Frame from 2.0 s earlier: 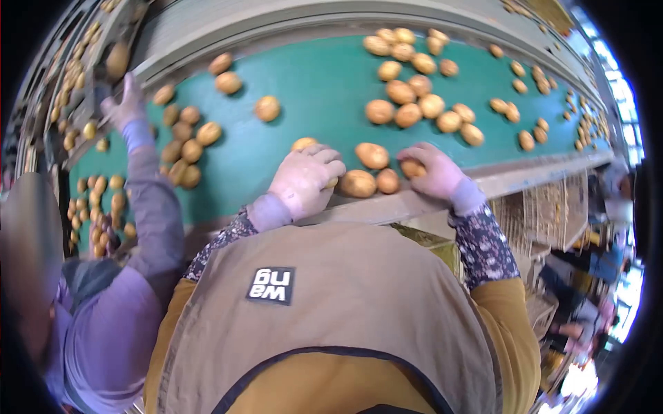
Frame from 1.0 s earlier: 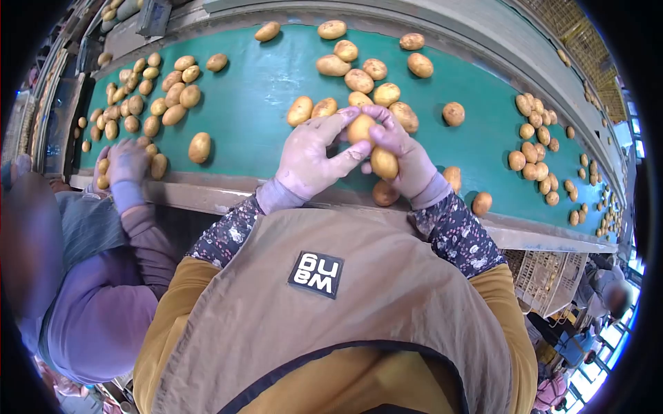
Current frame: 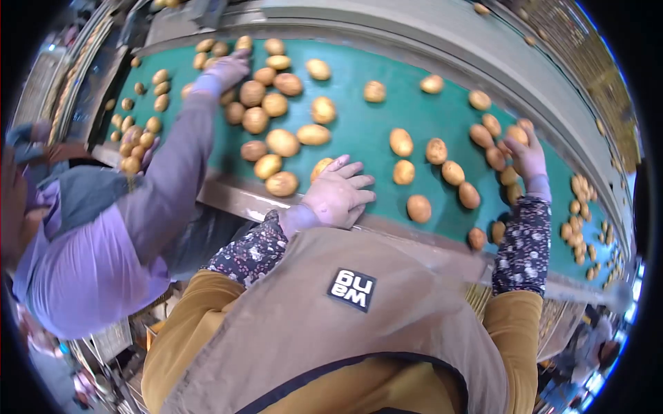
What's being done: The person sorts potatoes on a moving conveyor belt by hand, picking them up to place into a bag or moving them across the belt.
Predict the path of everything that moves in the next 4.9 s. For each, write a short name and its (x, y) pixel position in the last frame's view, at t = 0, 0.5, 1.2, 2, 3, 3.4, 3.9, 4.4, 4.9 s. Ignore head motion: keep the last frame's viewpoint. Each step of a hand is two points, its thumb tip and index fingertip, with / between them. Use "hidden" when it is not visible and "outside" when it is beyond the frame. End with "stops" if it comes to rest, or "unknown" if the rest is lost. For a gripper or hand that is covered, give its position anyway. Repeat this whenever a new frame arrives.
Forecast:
handful of brown potatoes: (517, 137) (454, 170) (435, 150) (462, 158) (390, 185) (452, 143) (429, 103) (507, 172) (469, 318)
left hand: (357, 207)/(371, 198) (347, 209)/(361, 191) (365, 213)/(384, 193) (387, 207)/(405, 198) (389, 189)/(385, 135) (350, 175)/(362, 152) (336, 177)/(353, 167) (368, 177)/(383, 167) (399, 201)/(410, 200)
right hand: (507, 138)/(514, 123) (452, 171)/(439, 156) (426, 157)/(423, 136) (457, 148)/(457, 134) (399, 169)/(382, 151) (441, 145)/(443, 129) (418, 100)/(423, 91) (534, 175)/(508, 150) (484, 319)/(477, 305)

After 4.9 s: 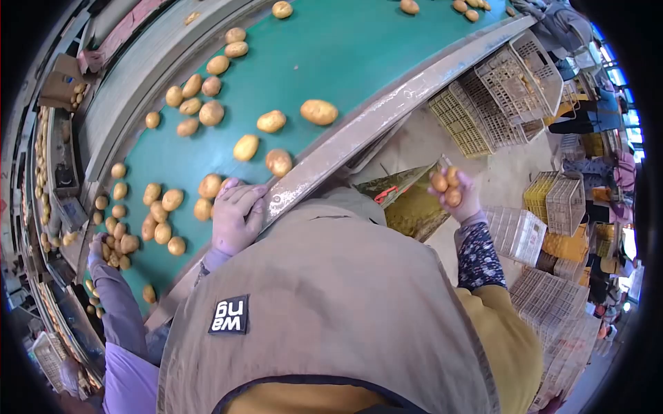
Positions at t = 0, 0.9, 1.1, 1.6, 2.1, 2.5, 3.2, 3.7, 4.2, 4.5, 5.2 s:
small yellow potato: hidden (251, 132) (240, 145) (219, 191) hidden hidden (129, 66) hidden hidden hidden hidden
oblong yellow potato: hidden hidden hidden hidden hidden (133, 177) (133, 177) (133, 177) (243, 77) (148, 40) hidden
handful of round potatoes: hidden hidden hidden hidden hidden hidden (178, 78) (189, 59) (200, 41) (207, 32) hidden
left hand: (262, 201)/(266, 190) (233, 217)/(225, 200) (235, 204)/(233, 185) (252, 210)/(193, 189) (229, 232)/(227, 216) (210, 246)/(204, 238) (249, 247)/(244, 235) (201, 256)/(194, 243) (191, 261)/(181, 247) (228, 256)/(220, 241) (254, 229)/(245, 215)
right hand: (459, 172)/(442, 169) (260, 148)/(235, 125) (267, 164)/(234, 137) (221, 200)/(212, 188) (254, 107)/(234, 89) (188, 167)/(172, 157) (140, 74)/(140, 63) (199, 219)/(186, 211) (259, 82)/(243, 67) (172, 42)/(179, 22) (242, 91)/(233, 83)

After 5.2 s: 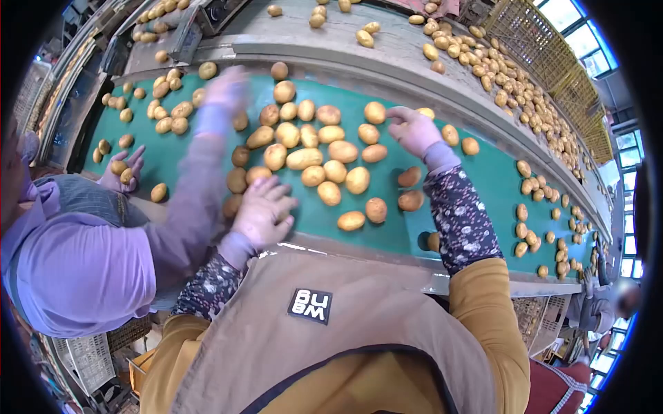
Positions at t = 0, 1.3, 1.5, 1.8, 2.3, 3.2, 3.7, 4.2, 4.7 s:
handful of round potatoes: hidden (424, 111) (395, 105) (379, 133) (358, 116) (313, 151) (276, 173) (326, 82) (393, 94)
left hand: (289, 220)/(295, 203) (275, 194)/(288, 180) (275, 202)/(286, 192) (244, 183)/(254, 168) (237, 197)/(247, 178) (191, 171)/(196, 155) (206, 176)/(215, 165) (228, 199)/(240, 176) (262, 153)/(271, 127)
right hand: (390, 127)/(389, 115) (419, 104)/(417, 93) (388, 116)/(394, 101) (376, 147)/(374, 125) (353, 129)/(356, 111) (303, 166)/(305, 149) (276, 187)/(271, 163) (313, 93)/(330, 78) (382, 80)/(380, 84)

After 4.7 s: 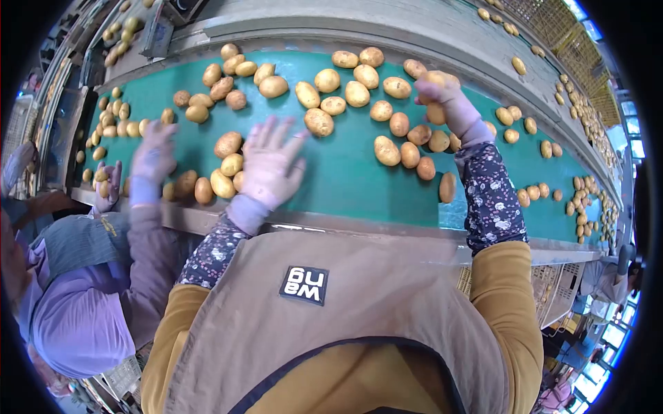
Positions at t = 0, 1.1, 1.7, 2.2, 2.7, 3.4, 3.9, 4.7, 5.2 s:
handful of round potatoes: (436, 93) (544, 203) (436, 309) hidden hidden hidden hidden hidden hidden
oval brown potato: hidden hidden hidden hidden hidden hidden (410, 160) (452, 175) (479, 227)
left hand: (298, 162)/(305, 133) (385, 183)/(404, 177) (392, 179)/(400, 174) (409, 208)/(402, 200) (327, 185)/(344, 169) (309, 225)/(323, 211) (310, 200)/(322, 175) (396, 170)/(411, 166) (463, 222)/(496, 202)
right hand: (426, 78)/(421, 80) (569, 206)/(551, 165) (453, 301)/(445, 299) (486, 201)/(503, 177) (461, 158)/(469, 133) (436, 81)/(440, 77) (400, 171)/(401, 150) (474, 178)/(462, 159) (487, 233)/(476, 209)

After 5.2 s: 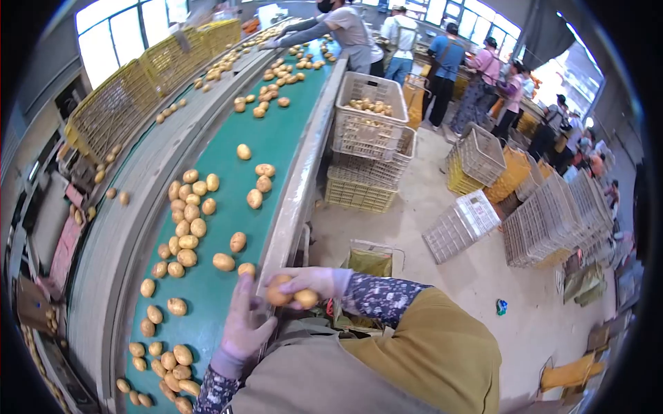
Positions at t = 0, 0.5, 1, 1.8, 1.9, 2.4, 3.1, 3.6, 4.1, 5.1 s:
oval brown potato: (280, 292) (348, 272) (303, 266) (319, 311) (320, 311) (341, 294) outside hidden hidden hidden
small tan potato: hidden hidden hidden hidden hidden hidden (262, 307) (249, 259) (207, 337) (211, 199)
left hand: (272, 316)/(253, 280) (237, 332)/(230, 319) (193, 388)/(181, 376) (243, 338)/(216, 307) (238, 348)/(209, 324) (286, 336)/(260, 318) outside/(313, 410) (298, 402)/(297, 397) (288, 374)/(267, 364) (291, 403)/(273, 391)
right hand: (283, 290)/(265, 288) (338, 264)/(327, 260) (303, 251)/(282, 255) (304, 301)/(303, 309) (306, 299)/(305, 306) (330, 282)/(323, 285) (260, 309)/(229, 298) (264, 275)/(233, 256) (216, 345)/(199, 337) (222, 214)/(218, 206)

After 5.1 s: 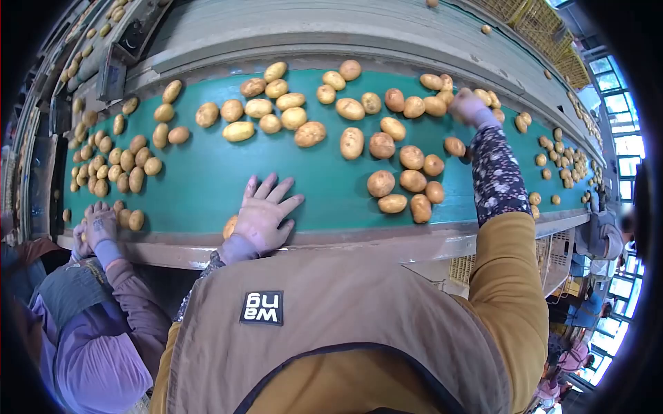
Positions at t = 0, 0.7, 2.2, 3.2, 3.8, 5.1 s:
small tan potato: (463, 96) (422, 9) hidden hidden hidden hidden
golden potato: hidden hidden (359, 61) outside hidden hidden
left hand: (288, 223)/(299, 198) (269, 211)/(280, 193) (281, 235)/(289, 208) (207, 205)/(211, 193) (352, 197)/(353, 183) (364, 207)/(382, 178)
right hand: (455, 109)/(456, 104) (427, 28)/(415, 27) (359, 80)/(347, 62) (349, 21)/(346, 20) (342, 138)/(351, 112) (361, 308)/(370, 300)

